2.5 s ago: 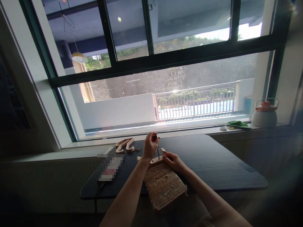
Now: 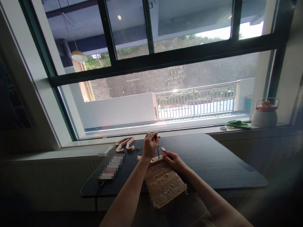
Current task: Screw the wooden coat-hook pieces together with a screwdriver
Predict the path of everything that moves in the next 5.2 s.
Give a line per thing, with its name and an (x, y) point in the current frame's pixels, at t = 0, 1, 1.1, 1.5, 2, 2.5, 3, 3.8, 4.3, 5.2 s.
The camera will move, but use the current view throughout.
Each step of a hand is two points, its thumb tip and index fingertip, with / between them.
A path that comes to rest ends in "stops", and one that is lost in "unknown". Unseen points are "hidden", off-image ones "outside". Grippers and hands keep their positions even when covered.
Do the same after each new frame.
left hand: (159, 137)/(159, 133) (158, 138)/(157, 134) (159, 138)/(158, 134) (161, 138)/(161, 133) (160, 138)/(160, 132) (158, 140)/(154, 139) (144, 159)/(139, 153) (147, 164)/(147, 160) stops
right hand: (165, 157)/(163, 158) (165, 157)/(163, 158) (165, 157)/(163, 158) (165, 157)/(163, 158) (165, 154)/(163, 156) (155, 135)/(152, 136) (154, 137)/(150, 138) (154, 138)/(152, 139) (153, 137)/(157, 141) (149, 142)/(152, 143)

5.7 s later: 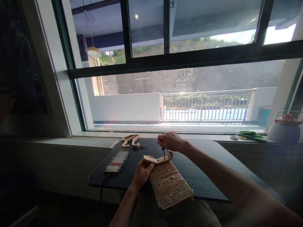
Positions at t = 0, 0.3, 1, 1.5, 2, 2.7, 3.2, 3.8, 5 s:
right hand: (158, 142)/(161, 142) (160, 141)/(163, 141) (161, 139)/(163, 140) (160, 143)/(161, 142) (162, 144)/(163, 143) (161, 143)/(159, 142) (161, 141)/(160, 142) (161, 142)/(161, 143) (163, 145)/(161, 142)

